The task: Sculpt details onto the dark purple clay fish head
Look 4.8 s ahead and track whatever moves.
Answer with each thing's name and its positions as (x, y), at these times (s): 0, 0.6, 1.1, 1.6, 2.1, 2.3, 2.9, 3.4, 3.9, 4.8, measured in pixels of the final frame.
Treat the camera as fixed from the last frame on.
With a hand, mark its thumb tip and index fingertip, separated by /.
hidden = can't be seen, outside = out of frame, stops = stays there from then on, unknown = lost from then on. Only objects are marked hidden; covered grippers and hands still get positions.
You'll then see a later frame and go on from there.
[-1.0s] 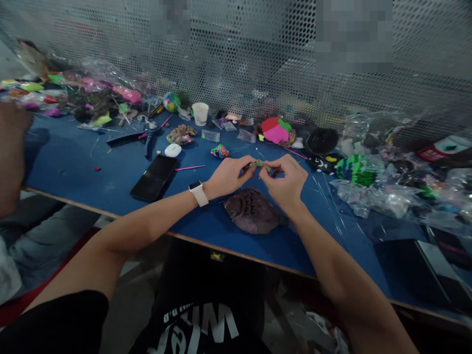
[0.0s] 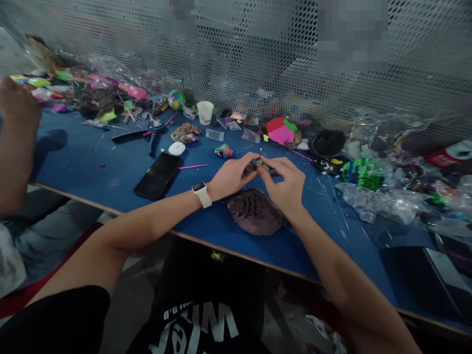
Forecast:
left hand: (255, 172)/(261, 160) (257, 169)/(250, 176) (263, 174)/(262, 174) (263, 176)/(260, 169) (258, 169)/(254, 174) (257, 167)/(252, 174) (259, 164)/(252, 170) (259, 164)/(258, 172) (256, 162)/(263, 154) (258, 165)/(262, 171)
right hand: (259, 167)/(256, 159) (264, 163)/(260, 163) (270, 163)/(265, 162) (264, 168)/(259, 162) (267, 165)/(265, 165) (274, 161)/(272, 161) (261, 169)/(258, 151) (260, 166)/(259, 168) (262, 167)/(260, 157) (266, 163)/(263, 164)

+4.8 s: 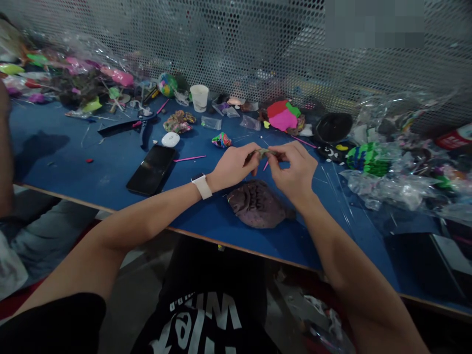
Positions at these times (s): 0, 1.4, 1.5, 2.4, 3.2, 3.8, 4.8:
left hand: (260, 154)/(264, 160) (261, 159)/(275, 139) (262, 160)/(274, 143) (265, 158)/(250, 159) (270, 164)/(259, 167) (260, 156)/(268, 155) (264, 159)/(259, 165)
right hand: (269, 152)/(265, 153) (263, 157)/(261, 156) (266, 156)/(263, 156) (265, 166)/(255, 152) (257, 169)/(253, 156) (279, 148)/(277, 148) (260, 164)/(259, 148)

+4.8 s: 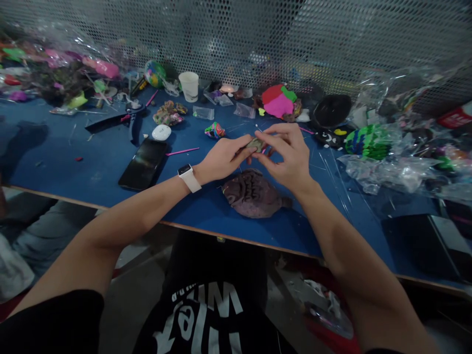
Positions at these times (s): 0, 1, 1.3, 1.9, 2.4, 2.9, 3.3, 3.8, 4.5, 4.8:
small olive-green clay piece: (256, 145) (253, 142) (252, 141) (262, 142) (259, 148) (258, 147) (257, 145) (262, 143) (267, 142) (273, 141)
left hand: (256, 148)/(253, 154) (251, 142)/(257, 145) (259, 150)/(254, 151) (254, 145)/(247, 158) (254, 139)/(255, 151) (256, 139)/(257, 147) (255, 147)/(256, 146) (253, 145)/(259, 149) (239, 147)/(238, 133) (218, 138)/(217, 128)
right hand: (253, 153)/(251, 136) (249, 154)/(254, 147) (253, 149)/(254, 147) (273, 141)/(278, 144) (266, 145)/(265, 139) (256, 149)/(254, 141) (258, 147)/(255, 145) (251, 149)/(263, 139) (256, 142)/(256, 135) (265, 141)/(260, 137)

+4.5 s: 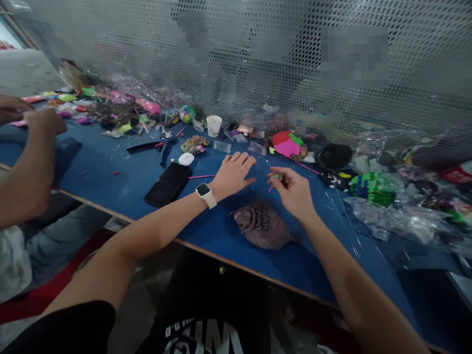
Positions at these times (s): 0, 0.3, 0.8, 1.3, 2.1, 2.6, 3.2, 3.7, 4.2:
small olive-green clay piece: (277, 178) (283, 178) (282, 187) (300, 179) (329, 168) hidden hidden hidden (288, 132)
multicolored clay lump: (235, 164) (236, 164) (258, 174) (262, 178) (243, 162) (238, 162) (230, 161) stops
left hand: (252, 179)/(252, 167) (233, 169)/(233, 160) (255, 179)/(261, 168) (258, 179)/(261, 175) (239, 165)/(243, 159) (234, 167)/(235, 159) (264, 187)/(270, 175) (252, 173)/(254, 166) (286, 141)/(293, 134)
right hand: (268, 177)/(267, 171) (276, 177)/(271, 173) (262, 180)/(266, 175) (266, 181)/(262, 177) (341, 153)/(330, 160) (306, 159)/(295, 177) (283, 147)/(264, 166) (256, 134)/(242, 156) unknown

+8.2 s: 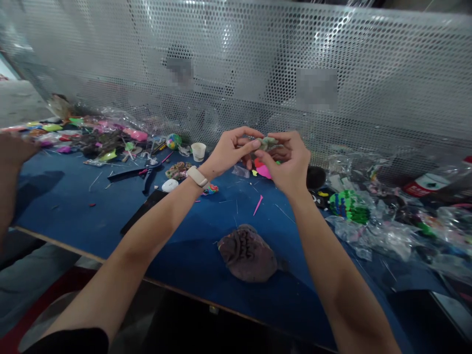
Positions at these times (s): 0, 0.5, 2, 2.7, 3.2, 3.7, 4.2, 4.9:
small olive-green clay piece: (268, 143) (261, 151) (264, 145) (255, 148) (262, 145) (270, 148) (264, 147) (259, 143)
left hand: (263, 142)/(262, 140) (264, 151)/(262, 152) (259, 145)/(257, 152) (267, 149)/(257, 155) (251, 149)/(255, 153) (266, 145)/(263, 153) (257, 150)/(254, 154) (256, 146)/(249, 157)
right hand: (252, 154)/(265, 139) (260, 150)/(258, 149) (255, 152)/(262, 144) (263, 144)/(253, 149) (254, 146)/(260, 144) (259, 148)/(266, 145) (256, 147)/(261, 143) (263, 150)/(264, 144)

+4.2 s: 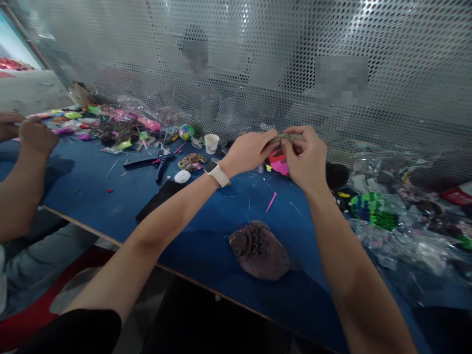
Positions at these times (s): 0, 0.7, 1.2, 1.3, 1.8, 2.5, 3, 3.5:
small olive-green clay piece: (286, 139) (281, 134) (285, 136) (284, 137) (289, 136) (288, 140) (274, 140) (277, 145)
left hand: (277, 141)/(273, 147) (277, 137)/(267, 149) (290, 149)/(279, 148) (288, 149)/(278, 148) (280, 144)/(265, 153) (287, 143)/(269, 155) (274, 140)/(261, 152) (283, 136)/(268, 154)
right hand: (277, 138)/(283, 134) (284, 142)/(286, 135) (280, 143)/(285, 130) (279, 142)/(282, 132) (288, 136)/(288, 138) (276, 143)/(284, 139) (275, 152)/(280, 147) (276, 149)/(285, 143)

